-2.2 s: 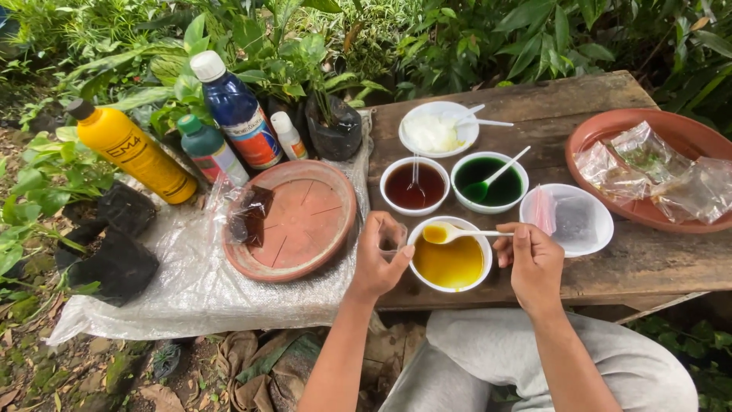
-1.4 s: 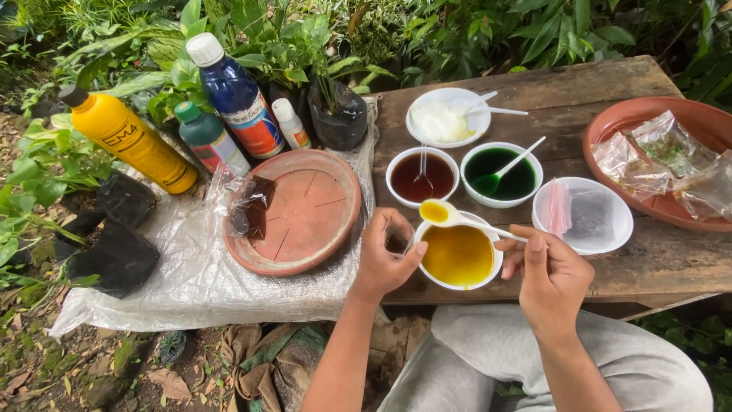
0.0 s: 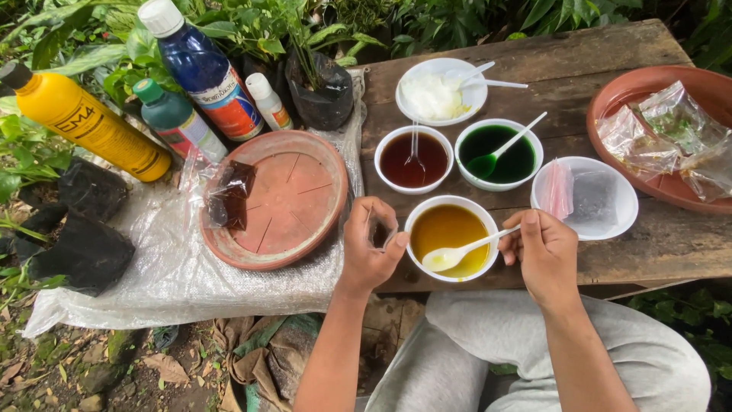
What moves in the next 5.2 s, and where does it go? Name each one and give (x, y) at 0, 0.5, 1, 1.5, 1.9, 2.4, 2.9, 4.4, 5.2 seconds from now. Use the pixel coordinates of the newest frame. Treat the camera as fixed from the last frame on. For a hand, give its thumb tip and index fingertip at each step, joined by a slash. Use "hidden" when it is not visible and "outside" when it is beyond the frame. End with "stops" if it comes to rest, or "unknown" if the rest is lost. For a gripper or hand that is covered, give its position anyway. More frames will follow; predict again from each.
white plastic spoon: (469, 247) (462, 225) (465, 224) (467, 223) (469, 216) (431, 243) (412, 246) (472, 224) (450, 231)
right hand: (534, 208)/(505, 223) (524, 207)/(501, 213) (532, 207)/(505, 214) (536, 207)/(508, 214) (542, 228)/(518, 225) (484, 290)/(474, 264) (471, 308)/(458, 280) (538, 208)/(510, 216) (515, 259)/(499, 241)

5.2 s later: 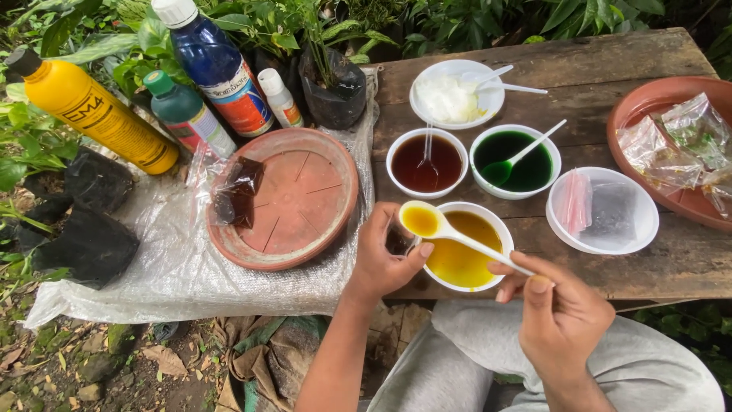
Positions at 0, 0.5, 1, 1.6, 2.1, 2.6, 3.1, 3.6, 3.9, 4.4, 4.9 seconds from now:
white plastic spoon: (465, 240) (441, 246) (497, 233) (480, 253) (479, 240) (481, 238) (484, 235) (479, 234) (454, 249) (451, 248) (486, 255)
right hand: (535, 274)/(516, 254) (506, 309)/(493, 275) (574, 235)/(543, 233) (538, 228)/(513, 240) (534, 228)/(509, 236) (548, 228)/(522, 230) (557, 226)/(526, 230) (555, 263)/(532, 246) (513, 294)/(499, 270) (518, 293)/(507, 270) (566, 224)/(530, 237)

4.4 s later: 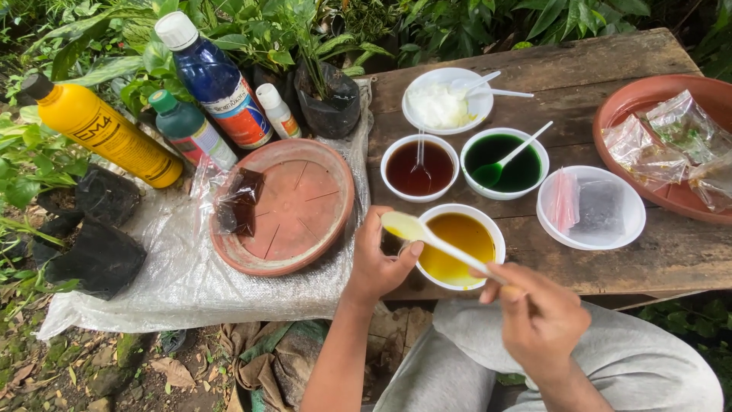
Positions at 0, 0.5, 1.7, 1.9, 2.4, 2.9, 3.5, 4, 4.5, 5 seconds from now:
white plastic spoon: (441, 246) (479, 253) (475, 239) (473, 241) (474, 235) (450, 241) (461, 232) (479, 256) (466, 237) (469, 237)
right hand: (506, 286)/(495, 265) (554, 221)/(520, 234) (542, 220)/(514, 228) (540, 220)/(512, 231) (545, 223)/(515, 229) (513, 279)/(498, 257) (529, 265)/(514, 246) (549, 220)/(518, 237) (529, 219)/(504, 231) (536, 219)/(508, 230)

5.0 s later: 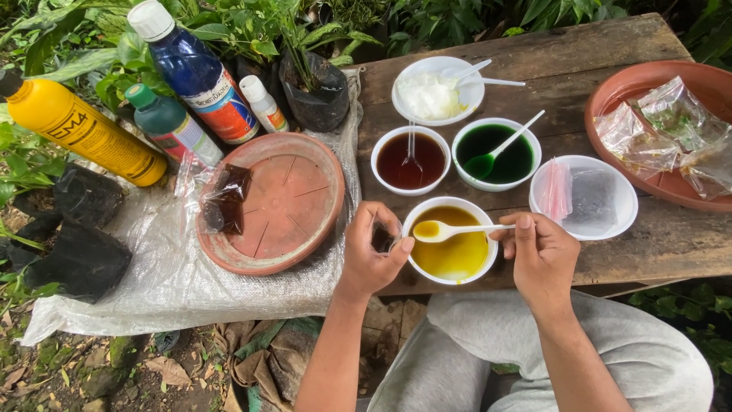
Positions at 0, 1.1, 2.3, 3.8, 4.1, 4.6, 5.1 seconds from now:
white plastic spoon: (461, 229) (439, 235) (468, 248) (460, 228) (462, 228) (426, 246) (433, 248)
small clear plastic bag: (383, 236) (384, 237) (321, 257) (377, 244) stops
left hand: (411, 237)/(391, 224) (413, 238)/(396, 217) (283, 244)/(310, 205) (405, 243)/(388, 234) (409, 245)/(390, 234) (414, 246)/(396, 224) (409, 246)/(391, 226)
right hand: (528, 209)/(500, 221) (507, 275)/(491, 251) (538, 217)/(506, 231) (533, 225)/(506, 227) (541, 251)/(519, 236) (487, 302)/(476, 269) (508, 287)/(491, 260)

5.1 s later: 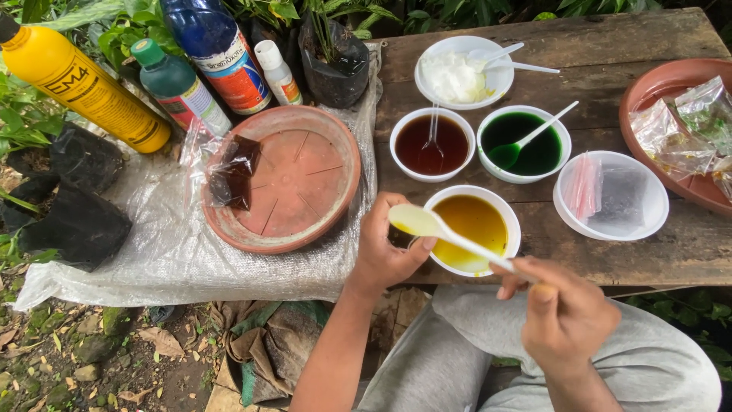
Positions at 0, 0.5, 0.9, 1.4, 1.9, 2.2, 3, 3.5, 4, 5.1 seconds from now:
white plastic spoon: (457, 240) (491, 244) (484, 241) (486, 225) (496, 215) (490, 219) (441, 245) (497, 204) (482, 240) (496, 218)
right hand: (539, 287)/(518, 257) (573, 211)/(535, 226) (558, 211)/(528, 226) (557, 211)/(527, 218) (574, 217)/(543, 215) (575, 247)/(547, 232) (510, 310)/(495, 278) (576, 230)/(547, 220) (557, 208)/(528, 222) (583, 235)/(552, 228)

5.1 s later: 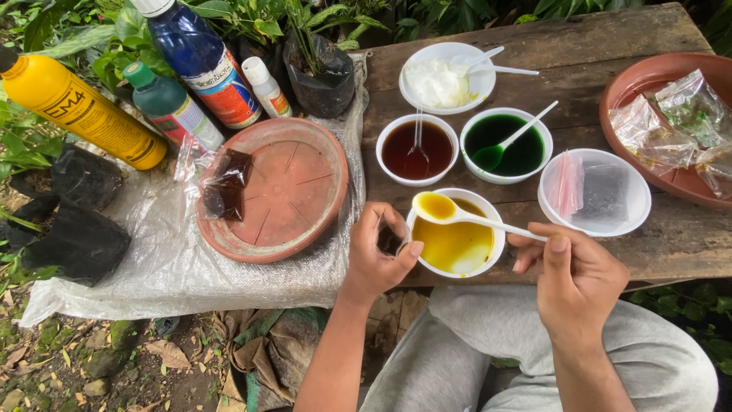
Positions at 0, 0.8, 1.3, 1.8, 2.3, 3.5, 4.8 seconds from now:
white plastic spoon: (475, 219) (422, 242) (484, 219) (462, 241) (462, 225) (428, 243) (465, 222)
right hand: (556, 232)/(529, 226) (493, 294)/(477, 269) (564, 222)/(535, 223) (530, 211)/(506, 224) (527, 210)/(506, 215) (500, 288)/(485, 266) (532, 209)/(510, 216)

